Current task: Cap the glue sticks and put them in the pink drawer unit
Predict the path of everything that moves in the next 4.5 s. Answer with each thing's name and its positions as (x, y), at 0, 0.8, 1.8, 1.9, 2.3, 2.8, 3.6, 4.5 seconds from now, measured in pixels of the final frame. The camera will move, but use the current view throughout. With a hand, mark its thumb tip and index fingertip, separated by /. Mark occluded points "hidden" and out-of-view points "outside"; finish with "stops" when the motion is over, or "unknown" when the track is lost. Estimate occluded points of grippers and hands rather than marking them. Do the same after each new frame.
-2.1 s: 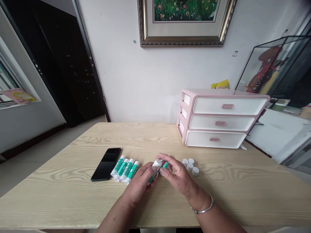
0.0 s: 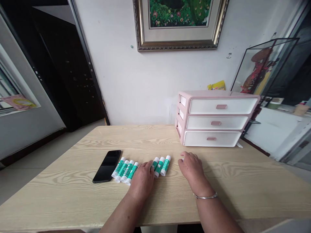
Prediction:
green and white glue stick: (133, 172) (136, 166) (148, 170) (149, 170) (147, 164) (151, 164) (150, 167) (134, 169)
white glue stick cap: hidden (181, 160) (174, 159) (174, 159) (172, 154) (164, 156) (156, 164) (138, 164)
left hand: (152, 167)/(154, 161) (136, 172)/(138, 167) (148, 173)/(150, 170) (148, 172)/(149, 171) (148, 164)/(149, 162) (155, 166)/(156, 160) (156, 170)/(160, 168) (138, 161)/(140, 174)
right hand: (183, 160)/(181, 155) (185, 160)/(180, 159) (175, 161)/(173, 158) (175, 160)/(173, 158) (172, 155)/(171, 150) (165, 158)/(165, 153) (158, 168)/(157, 164) (177, 151)/(175, 152)

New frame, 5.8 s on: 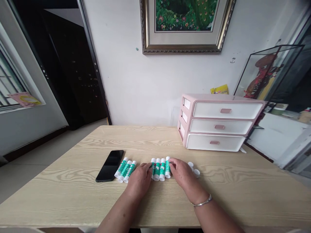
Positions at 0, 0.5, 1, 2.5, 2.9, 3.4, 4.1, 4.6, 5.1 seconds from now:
green and white glue stick: (168, 168) (168, 167) (178, 169) stops
green and white glue stick: (152, 168) (151, 170) (153, 160) stops
green and white glue stick: (130, 172) (130, 172) (134, 166) (154, 167) (157, 169) (157, 170) (151, 169) (141, 174) (140, 175)
white glue stick cap: (190, 164) (190, 164) hidden (169, 159) (166, 162) (164, 164) (152, 165) (142, 168) (141, 170)
left hand: (152, 167)/(154, 164) (150, 165)/(153, 165) (133, 168)/(130, 166) (155, 168)/(158, 166) (158, 171)/(161, 168) (159, 173)/(161, 167) (151, 165)/(152, 179) (142, 163)/(143, 181) (141, 164)/(142, 182)
right hand: (171, 163)/(167, 161) (173, 161)/(168, 161) (188, 161)/(187, 158) (170, 159)/(168, 153) (167, 163)/(163, 155) (165, 167)/(160, 158) (177, 157)/(176, 152) (182, 155)/(180, 153) (185, 154)/(183, 152)

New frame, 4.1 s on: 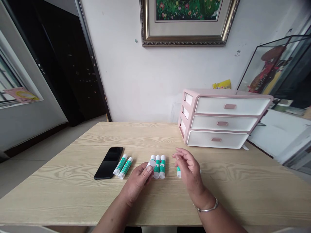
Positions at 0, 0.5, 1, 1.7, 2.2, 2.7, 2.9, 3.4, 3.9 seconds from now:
green and white glue stick: (150, 169) (139, 173) (138, 175) (140, 170) (144, 163) (151, 166) (156, 167) (153, 173) (153, 173)
green and white glue stick: (126, 168) (126, 168) (126, 168) (126, 168) (126, 168) (126, 168) (126, 168) (131, 160) (135, 164)
white glue stick cap: (152, 164) (141, 166) (140, 168) (143, 161) (148, 158) (153, 158) (156, 159) hidden hidden
white glue stick cap: (190, 168) (190, 168) (190, 168) (190, 168) (190, 168) (190, 168) (190, 168) (186, 165) (182, 157)
left hand: (150, 164)/(151, 177) (141, 161)/(142, 179) (140, 162)/(141, 181) (140, 159)/(145, 168) (141, 163)/(140, 157) (150, 168)/(150, 162) (153, 171)/(153, 164) (132, 165)/(134, 159) (133, 167)/(134, 159)
right hand: (178, 155)/(176, 150) (182, 152)/(180, 150) (186, 152)/(184, 150) (195, 150)/(192, 148) (194, 157)/(191, 160) (188, 165)/(186, 164) (190, 171)/(184, 164) (187, 168)/(180, 162) (180, 158)/(176, 152)

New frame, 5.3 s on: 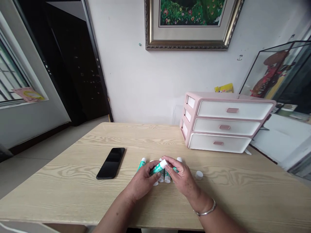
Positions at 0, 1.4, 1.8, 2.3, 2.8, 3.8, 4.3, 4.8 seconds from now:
green and white glue stick: (158, 168) (140, 171) (145, 165) (151, 174) (151, 177) stops
green and white glue stick: (141, 165) (141, 165) (141, 165) (141, 165) (131, 160) (147, 162) (147, 167) (149, 162)
white glue stick cap: (164, 164) (141, 165) (148, 159) (152, 165) hidden hidden hidden hidden
white glue stick cap: (199, 175) (199, 175) (199, 175) (199, 175) (192, 170) (179, 162) (160, 159) (160, 158)
left hand: (164, 173)/(165, 164) (142, 160)/(141, 177) (147, 164)/(145, 164) (149, 167)/(147, 166) (133, 166)/(134, 156) (148, 160)/(147, 157) (156, 165)/(157, 164) (156, 167)/(160, 163)
right hand: (166, 165)/(162, 157) (176, 159)/(174, 157) (192, 154)/(189, 151) (198, 160)/(196, 163) (191, 170)/(189, 166) (177, 155)/(179, 151) (160, 153)/(160, 148) (164, 159)/(161, 148)

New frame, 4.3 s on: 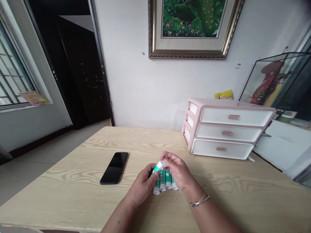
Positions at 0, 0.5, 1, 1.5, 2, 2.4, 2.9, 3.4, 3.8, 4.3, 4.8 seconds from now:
green and white glue stick: (156, 170) (158, 170) (159, 171) (158, 171) (154, 171) (150, 176) (147, 177) (145, 175) (142, 169) (151, 178) (152, 177)
white glue stick cap: (165, 163) (165, 164) (165, 163) (163, 166) (157, 167) (151, 168) (149, 171) (146, 166) (144, 164) (152, 168) hidden
left hand: (160, 170)/(161, 169) (161, 172)/(163, 168) (161, 175)/(165, 170) (162, 173)/(165, 170) (156, 168)/(155, 181) (149, 166)/(152, 183) (148, 167)/(150, 184) (144, 162)/(146, 180) (143, 168)/(142, 171) (147, 168)/(144, 177) (145, 168)/(144, 178)
right hand: (165, 158)/(163, 152) (168, 164)/(165, 153) (167, 162)/(164, 152) (165, 166)/(160, 156) (165, 169)/(160, 158) (160, 179)/(152, 165) (161, 177)/(154, 168) (163, 169)/(159, 166) (183, 156)/(182, 151) (214, 148)/(212, 150) unknown

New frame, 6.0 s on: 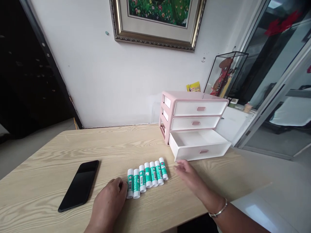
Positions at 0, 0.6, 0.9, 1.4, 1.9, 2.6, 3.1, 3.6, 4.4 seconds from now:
green and white glue stick: (164, 168) (163, 163) (163, 161) hidden hidden hidden hidden hidden hidden
green and white glue stick: (159, 173) (160, 169) (159, 165) (159, 167) (160, 168) hidden hidden hidden hidden
green and white glue stick: (154, 174) (156, 172) (157, 171) (157, 171) (159, 173) (184, 131) (183, 142) (180, 143) (180, 143)
green and white glue stick: (148, 175) (148, 175) (148, 175) (148, 175) (148, 175) (148, 175) (148, 175) (148, 175) (146, 167)
right hand: (173, 167)/(176, 162) (156, 175)/(155, 164) (160, 175)/(156, 163) (163, 177)/(159, 165) (166, 176)/(162, 169) (190, 137)/(185, 130) (184, 144)/(186, 142) (181, 138)/(180, 136) (135, 189)/(140, 168)

